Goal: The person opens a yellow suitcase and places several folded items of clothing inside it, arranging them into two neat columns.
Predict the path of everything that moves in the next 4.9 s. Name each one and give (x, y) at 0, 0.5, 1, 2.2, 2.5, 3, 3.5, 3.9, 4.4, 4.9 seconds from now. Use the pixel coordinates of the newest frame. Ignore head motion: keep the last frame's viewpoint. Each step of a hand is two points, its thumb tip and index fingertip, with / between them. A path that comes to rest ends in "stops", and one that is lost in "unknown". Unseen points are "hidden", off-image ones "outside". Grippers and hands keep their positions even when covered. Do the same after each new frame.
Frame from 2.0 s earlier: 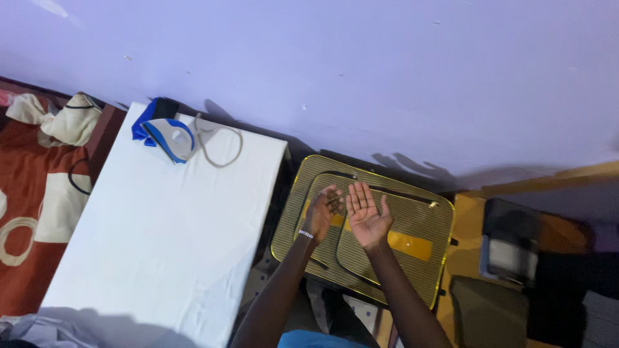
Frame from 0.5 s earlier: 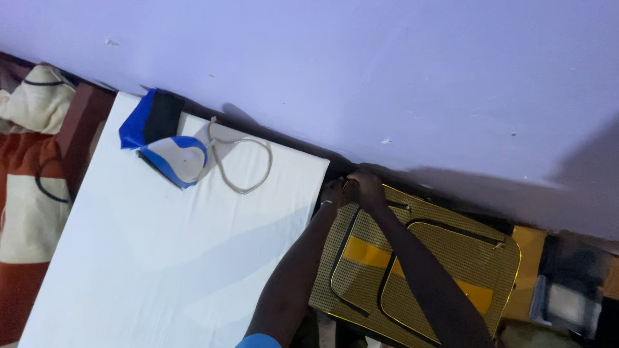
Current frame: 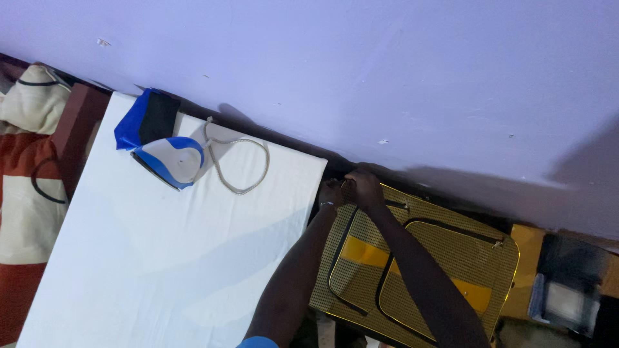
yellow suitcase: (414, 266) (417, 269) (422, 273) (413, 275) (407, 273) (411, 278) (407, 286) (409, 291) (413, 298) (406, 294)
left hand: (337, 175)/(333, 181) (329, 201)/(327, 203) (321, 212)/(318, 220) (294, 265)/(301, 270) (298, 287)/(307, 291) (319, 318)/(324, 322) (330, 330)/(341, 337) (347, 347)/outside (339, 336)/(338, 330) (341, 337)/(338, 329)
right hand: (350, 180)/(348, 177) (349, 184)/(348, 181) (349, 191)/(342, 180) (347, 206)/(337, 187) (342, 206)/(336, 186) (338, 304)/(337, 298) (337, 336)/(326, 346) outside outside outside

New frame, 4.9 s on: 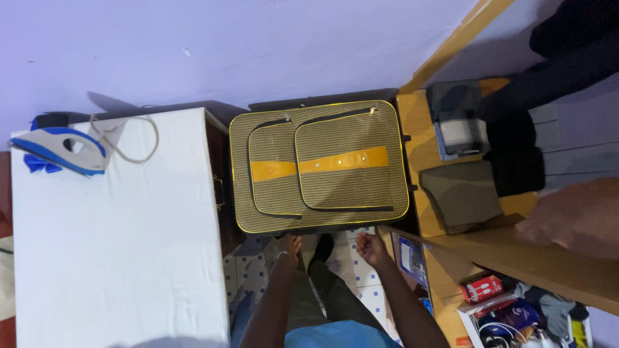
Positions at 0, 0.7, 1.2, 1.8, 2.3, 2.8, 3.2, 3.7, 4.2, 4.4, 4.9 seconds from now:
yellow suitcase: (319, 168) (323, 163) (333, 167) (332, 164) (334, 162) (333, 164) (328, 163) (327, 161) (333, 158) (336, 159) (336, 164)
left hand: (290, 229)/(290, 228) (333, 206)/(332, 201) (370, 223)/(375, 199) (384, 211)/(402, 200) (388, 208)/(394, 200) (384, 210)/(396, 187) (378, 203)/(390, 186) (378, 208)/(388, 185) (378, 214)/(378, 186) (354, 210)/(343, 190) (274, 204)/(251, 203)
right hand: (362, 227)/(360, 230) (400, 214)/(405, 222) (418, 215)/(422, 221) (421, 202)/(420, 206) (422, 172)/(421, 179) (414, 131)/(415, 137) (407, 105)/(407, 109) (394, 92)/(400, 95) (398, 108)/(402, 102) (395, 160)/(398, 154) (406, 178)/(411, 173)

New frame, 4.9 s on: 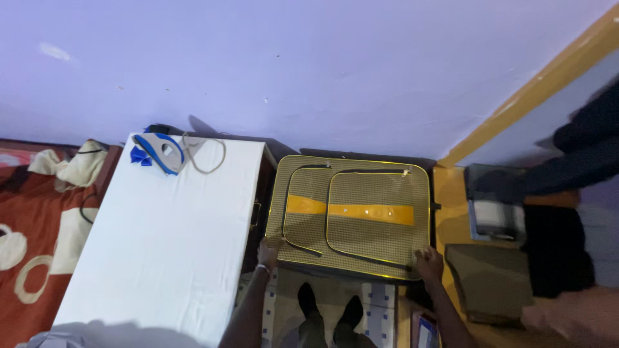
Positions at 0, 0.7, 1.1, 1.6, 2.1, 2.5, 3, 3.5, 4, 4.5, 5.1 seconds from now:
yellow suitcase: (350, 217) (345, 216) (355, 213) (346, 203) (345, 202) (346, 199) (340, 199) stops
black strap with buckle: hidden hidden hidden hidden hidden hidden hidden (349, 238) (352, 232) (396, 221) (434, 232)
left hand: (285, 237)/(266, 231) (270, 234)/(270, 240) (261, 229)/(263, 225) (272, 152)/(265, 135) (298, 109)/(303, 95) (295, 96)/(297, 79) (313, 193)/(311, 184) (333, 230)/(334, 229) (330, 219)/(340, 219) (389, 222)/(391, 221) (381, 225)/(383, 223)
right hand: (413, 243)/(420, 241) (414, 256)/(411, 258) (445, 238)/(442, 242) (472, 167)/(468, 168) (345, 288)/(344, 270) (357, 282)/(347, 276) (344, 262)/(345, 255) (349, 238)/(349, 224) (356, 234)/(355, 229) (391, 230)/(395, 220) (436, 222)/(437, 222)

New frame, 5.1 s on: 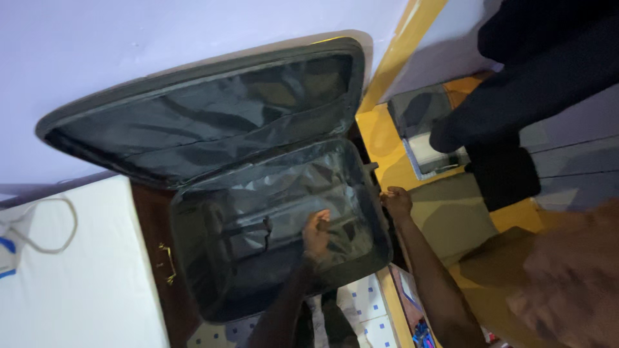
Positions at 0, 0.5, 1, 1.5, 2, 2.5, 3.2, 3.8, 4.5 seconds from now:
black strap with buckle: (266, 227) (266, 227) (266, 227) (263, 235) (241, 238) (186, 243) (188, 258) hidden hidden
left hand: (326, 216)/(328, 212) (269, 231)/(272, 224) (232, 246)/(234, 239) (223, 254)/(224, 247) (218, 258)/(213, 249) (181, 259)/(172, 258) (165, 267)/(156, 260) (174, 269)/(164, 263) (184, 273)/(158, 270)
right hand: (382, 185)/(384, 183) (378, 194)/(378, 188) (278, 236)/(278, 229) (244, 237)/(255, 232) (229, 236)/(234, 233) (162, 264)/(167, 249) (184, 263)/(168, 252) (201, 264)/(187, 255) (238, 253)/(234, 244)

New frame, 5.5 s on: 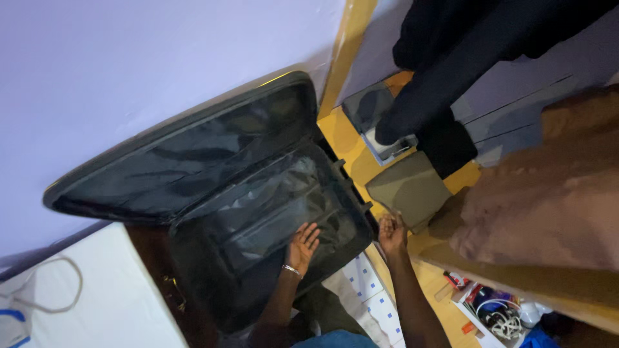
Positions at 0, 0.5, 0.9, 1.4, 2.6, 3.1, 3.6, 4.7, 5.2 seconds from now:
folded khaki trousers: (410, 189) (410, 188) (410, 183) (410, 187) (263, 253) (238, 287) (237, 286) (225, 291) (228, 295)
left hand: (299, 230)/(308, 222) (309, 221)/(317, 213) (305, 221)/(314, 215) (331, 213)/(335, 205) (237, 251)/(257, 241) (184, 269)/(195, 269) (211, 262)/(224, 248) (192, 297)/(212, 280) (209, 307)/(229, 292)
right hand: (400, 211)/(395, 210) (403, 192)/(398, 192) (411, 192)/(404, 187) (410, 200)/(404, 192) (297, 248)/(301, 225) (258, 267)/(253, 250) (238, 266)/(235, 264) (233, 274)/(226, 277) (218, 274)/(218, 278)

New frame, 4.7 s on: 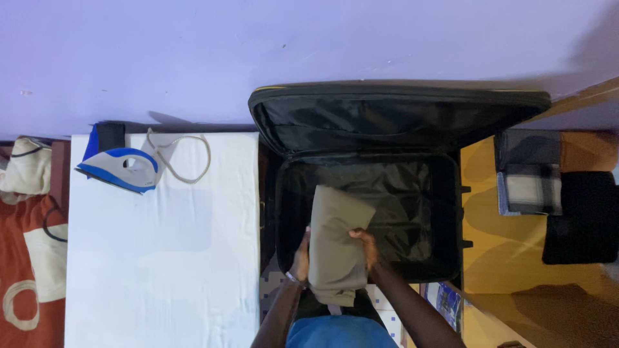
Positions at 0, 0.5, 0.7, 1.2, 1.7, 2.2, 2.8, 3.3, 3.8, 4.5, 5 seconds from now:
folded khaki trousers: (339, 244) (335, 247) (332, 246) (330, 233) (327, 230) (314, 197) (313, 194) (314, 191) (313, 193) (310, 192) (309, 188)
left hand: (307, 230)/(323, 224) (307, 243)/(326, 240) (304, 240)/(325, 236) (334, 249)/(317, 227) (333, 258)/(313, 236) (320, 224)/(304, 224) (315, 215)/(311, 219) (310, 220)/(318, 218) (312, 233)/(309, 233) (326, 227)/(315, 212) (311, 218)/(297, 206)
right hand: (352, 234)/(336, 229) (340, 226)/(329, 226) (333, 226)/(329, 221) (335, 221)/(329, 216) (330, 199)/(332, 198) (310, 172)/(315, 172) (319, 164)/(327, 171) (307, 191)/(321, 172) (295, 198)/(295, 174) (333, 207)/(332, 197) (328, 210)/(333, 202)

